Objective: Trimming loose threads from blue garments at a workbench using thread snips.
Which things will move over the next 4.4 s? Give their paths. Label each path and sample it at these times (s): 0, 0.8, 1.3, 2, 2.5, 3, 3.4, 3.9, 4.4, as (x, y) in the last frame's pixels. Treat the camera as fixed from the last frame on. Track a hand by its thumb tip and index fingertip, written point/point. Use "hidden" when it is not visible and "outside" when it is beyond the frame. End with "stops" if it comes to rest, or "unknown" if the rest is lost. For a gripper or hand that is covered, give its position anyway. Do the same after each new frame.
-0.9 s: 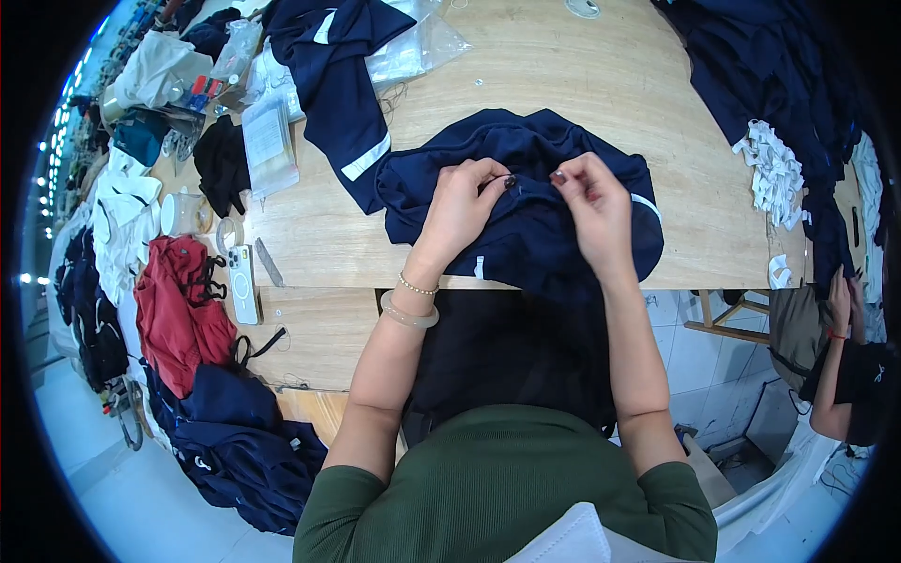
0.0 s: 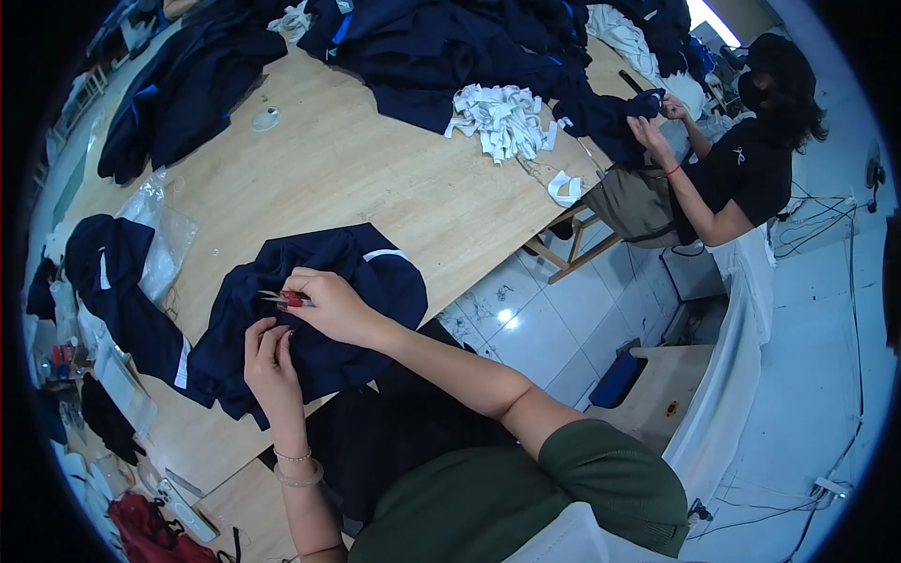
red-handled thread snips: (287, 298) (308, 303) (294, 323) (317, 313) (300, 312) (302, 317) (295, 318) (292, 315) (458, 220)
left hand: (281, 336)/(279, 332) (263, 322)/(266, 326) (261, 320)/(267, 329) (278, 328)/(276, 321) (273, 325)/(271, 322) (275, 325)/(274, 324) (273, 324)/(272, 322) (252, 335)/(254, 329) (206, 433)/(206, 430)
right hand: (287, 311)/(289, 301) (305, 314)/(309, 301) (298, 326)/(302, 314) (317, 316)/(322, 304) (304, 314)/(313, 303) (305, 319)/(310, 309) (299, 319)/(300, 310) (302, 311)/(303, 299) (433, 223)/(428, 233)

